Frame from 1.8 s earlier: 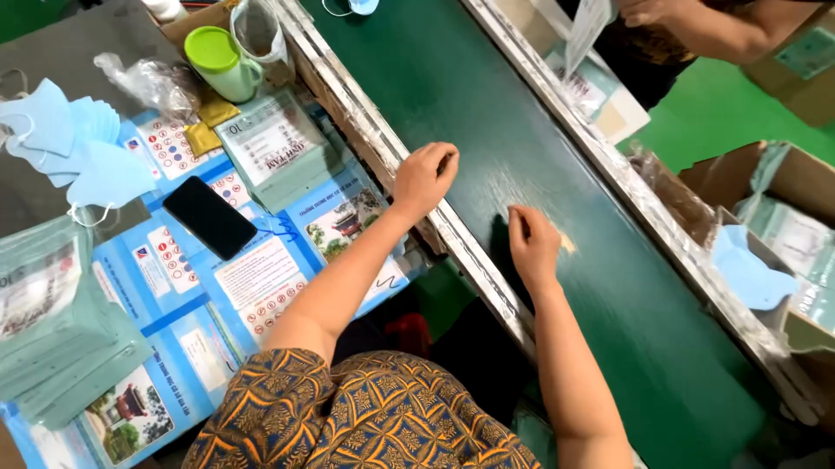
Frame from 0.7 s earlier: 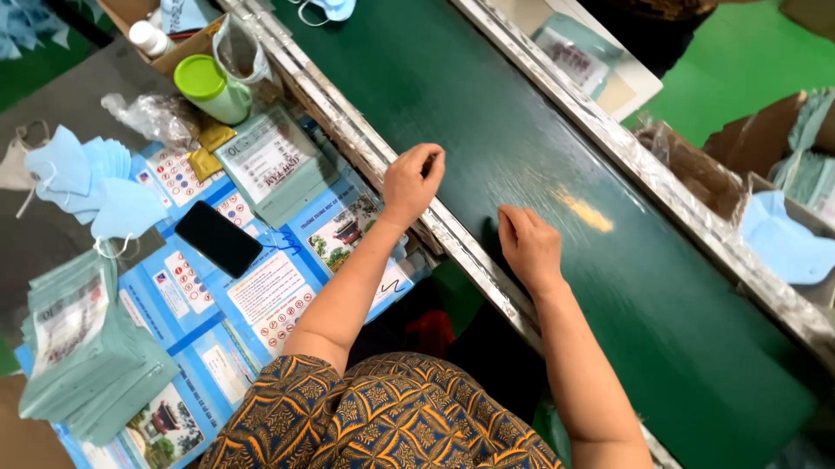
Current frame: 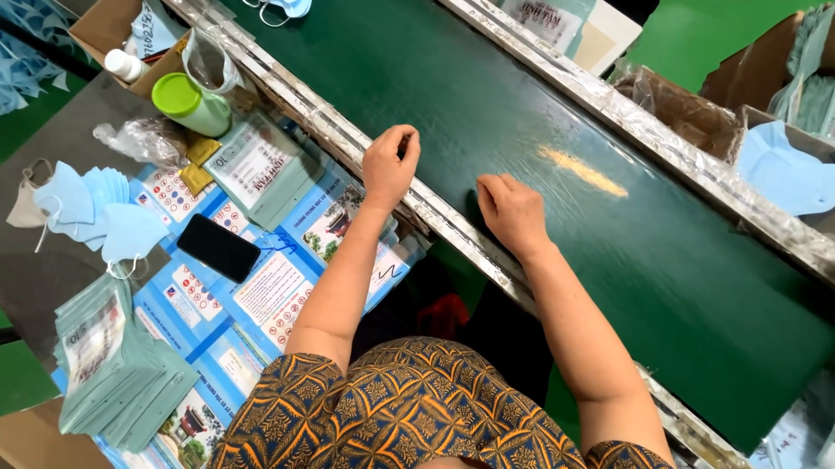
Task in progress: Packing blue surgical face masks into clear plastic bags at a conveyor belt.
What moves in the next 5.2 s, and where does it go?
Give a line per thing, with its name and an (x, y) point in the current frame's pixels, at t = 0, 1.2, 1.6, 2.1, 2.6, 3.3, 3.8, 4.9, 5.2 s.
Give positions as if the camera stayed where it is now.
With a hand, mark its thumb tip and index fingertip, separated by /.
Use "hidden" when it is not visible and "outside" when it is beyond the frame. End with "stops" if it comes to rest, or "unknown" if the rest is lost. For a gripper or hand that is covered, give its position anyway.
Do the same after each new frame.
stack of blue face masks: (291, 7) (291, 7) (409, 66) (492, 175) (480, 164) (484, 177) (498, 142) (494, 167) (499, 162)
clear printed plastic bag: (257, 165) (257, 165) (257, 165) (257, 165) (257, 165) (257, 165) (257, 179) (412, 154) (442, 188)
left hand: (416, 135)/(413, 135) (347, 22)/outside (444, 135)/(421, 67) (460, 194)/(473, 144) (471, 200)/(427, 114) (418, 219)/(418, 183) (263, 212)/(263, 203) (423, 187)/(416, 190) (411, 175)/(402, 155)
right hand: (480, 188)/(481, 185) (478, 186)/(479, 183) (476, 185)/(478, 182) (484, 188)/(494, 162) (475, 195)/(483, 169) (474, 208)/(477, 179) (482, 160)/(510, 130) (479, 184)/(478, 172) (488, 186)/(483, 177)

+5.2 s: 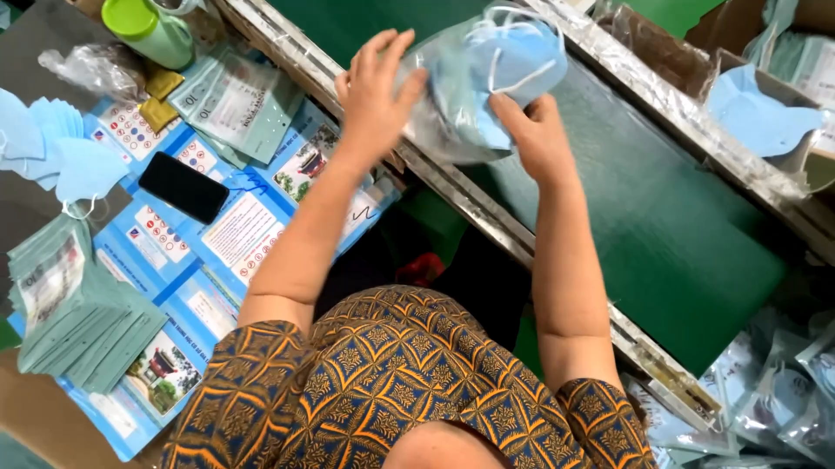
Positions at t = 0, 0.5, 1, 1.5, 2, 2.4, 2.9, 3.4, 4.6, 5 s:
stack of blue face masks: (511, 72) (411, 186) (409, 178) (407, 171) (684, 140) (608, 154) stops
clear printed plastic bag: (450, 98) (414, 179) (416, 166) (409, 155) (698, 130) (613, 150) stops
left hand: (421, 76)/(411, 54) (437, 122)/(432, 123) (432, 128)/(429, 119) (392, 100)/(393, 97) (344, 186)/(341, 177) (303, 200)/(301, 192) (350, 198)/(338, 197) (349, 192)/(340, 194) (291, 3)/outside (298, 10)/outside
right hand: (496, 100)/(489, 92) (432, 198)/(431, 170) (452, 121)/(456, 117) (466, 141)/(480, 151) (651, 61)/(690, 46) (575, 45)/(591, 31) (521, 39)/(522, 36) (510, 56)/(510, 51) (456, 213)/(469, 180) (449, 212)/(459, 184)

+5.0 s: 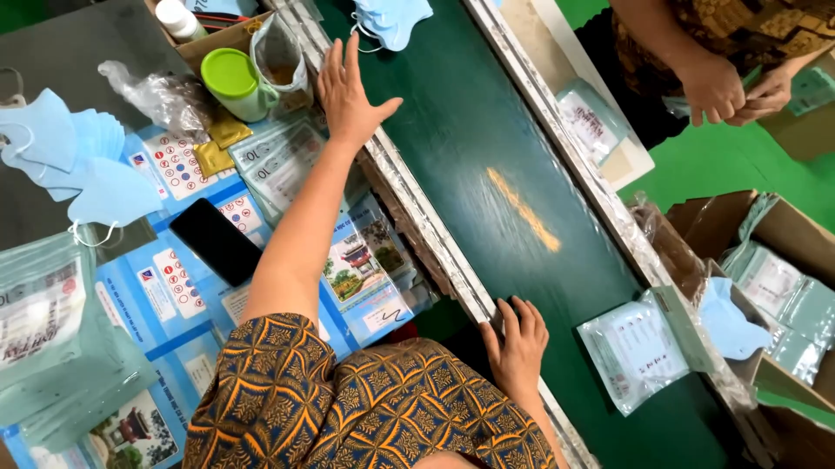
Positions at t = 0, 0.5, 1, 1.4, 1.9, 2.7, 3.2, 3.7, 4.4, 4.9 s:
stack of blue face masks: (391, 18) (391, 18) (391, 18) (450, 99) (523, 247) (548, 290) (563, 298) (560, 304) (518, 250) (494, 260)
clear printed plastic bag: (284, 167) (284, 167) (284, 167) (284, 167) (284, 167) (284, 167) (284, 167) (284, 167) (294, 179) (265, 169)
left hand: (397, 99)/(353, 36) (392, 94)/(346, 28) (391, 99)/(346, 30) (419, 141)/(418, 48) (488, 242)/(511, 247) (507, 308)/(539, 241) (515, 315)/(551, 261) (518, 314)/(550, 266) (321, 197)/(326, 184) (282, 176)/(279, 180)
right hand: (484, 325)/(502, 302) (483, 325)/(503, 303) (484, 324)/(505, 302) (482, 321)/(505, 297) (529, 302)/(578, 275) (513, 315)/(563, 291) (517, 326)/(577, 300) (519, 311)/(574, 290) (518, 256)/(511, 245) (488, 267)/(495, 250)

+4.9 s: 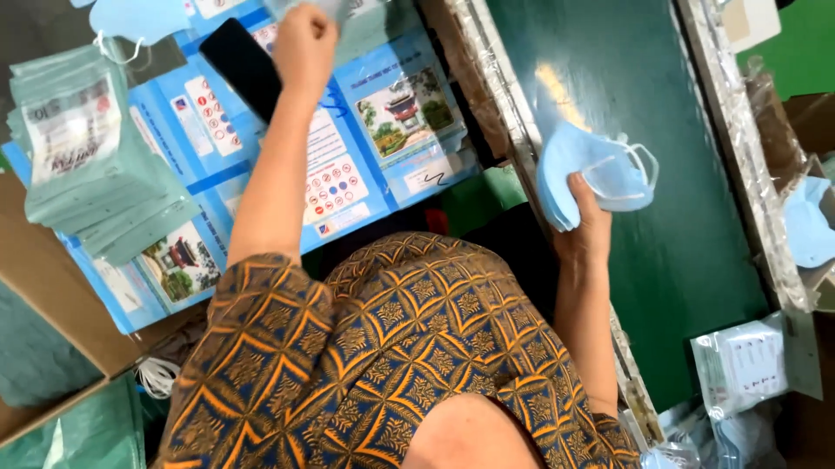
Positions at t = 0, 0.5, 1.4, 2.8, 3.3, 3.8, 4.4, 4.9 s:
stack of blue face masks: (594, 172) (553, 143) (605, 167) (573, 210) hidden hidden outside outside
clear printed plastic bag: (311, 10) (480, 76) (515, 162) (583, 198) hidden hidden outside outside
stack of blue face masks: hidden hidden hidden hidden hidden hidden (631, 226) (642, 245)
left hand: (333, 23)/(329, 28) (471, 111)/(461, 116) (543, 195)/(533, 194) (535, 139)/(539, 128) unknown
right hand: (575, 178)/(583, 157) (525, 150)/(534, 129) (560, 179)/(566, 165) (666, 238)/(674, 234) (742, 282)/(779, 289) (650, 206)/(690, 180) (608, 259)/(628, 239) (593, 261)/(682, 251)

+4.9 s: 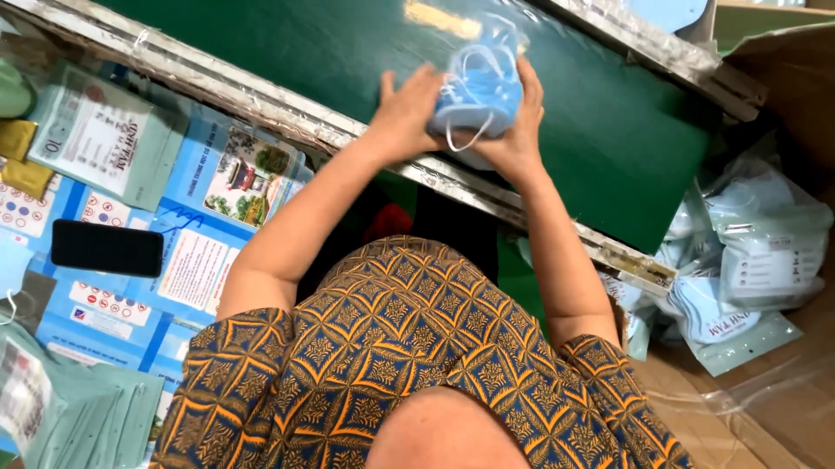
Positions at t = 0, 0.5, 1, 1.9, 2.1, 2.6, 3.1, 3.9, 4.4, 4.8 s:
stack of blue face masks: (480, 91) (490, 97) (483, 104) (461, 71) (425, 82) (428, 95) (388, 194) (378, 194) (397, 169) hidden
clear printed plastic bag: (107, 133) (107, 133) (107, 133) (112, 110) (147, 98) (338, 113) (394, 181) (383, 175) (403, 140) hidden
left hand: (451, 145)/(447, 59) (468, 140)/(466, 74) (445, 127)/(457, 98) (87, 132)/(86, 135) (155, 111)/(146, 118) (381, 147)/(368, 152) (372, 149)/(371, 145) (367, 150)/(362, 143) (326, 110)/(327, 111) (315, 80)/(302, 48)
right hand: (460, 136)/(510, 70) (454, 136)/(520, 61) (464, 134)/(483, 90) (440, 88)/(442, 66) (410, 103)/(403, 90) (399, 131)/(397, 116) (422, 196)/(412, 178) (387, 153)/(389, 142) (459, 158)/(450, 136) (759, 182)/(730, 174)

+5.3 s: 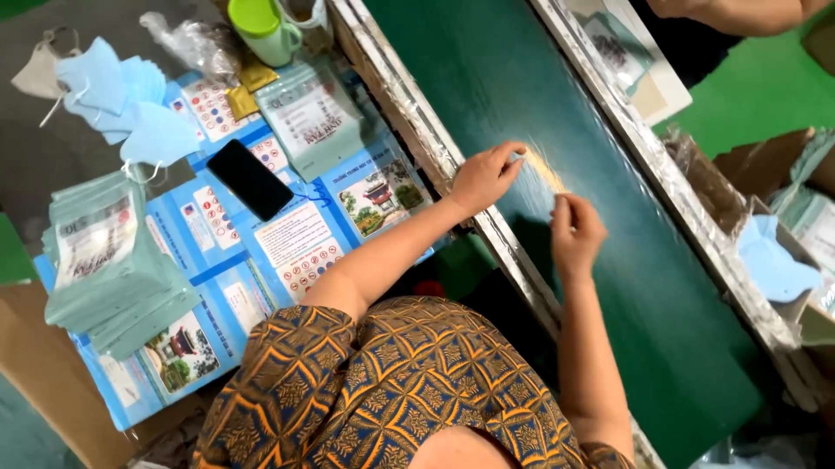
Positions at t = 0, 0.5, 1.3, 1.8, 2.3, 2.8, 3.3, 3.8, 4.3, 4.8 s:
stack of blue face masks: hidden hidden hidden outside outside outside (514, 36) (607, 204) (583, 240) (567, 251)
left hand: (521, 163)/(522, 149) (520, 166)/(518, 161) (520, 170)/(517, 166) (520, 169)/(518, 164) outside outside (497, 112)/(515, 48) (541, 232)/(579, 167) (558, 260)/(578, 193) (435, 204)/(433, 184)
right hand: (561, 205)/(558, 203) (546, 211)/(550, 210) (536, 215)/(539, 212) (536, 212)/(538, 210) (541, 216)/(544, 213) (550, 214)/(552, 211) (540, 220)/(542, 218) (577, 230)/(592, 215) (545, 254)/(620, 220) (567, 243)/(569, 208)

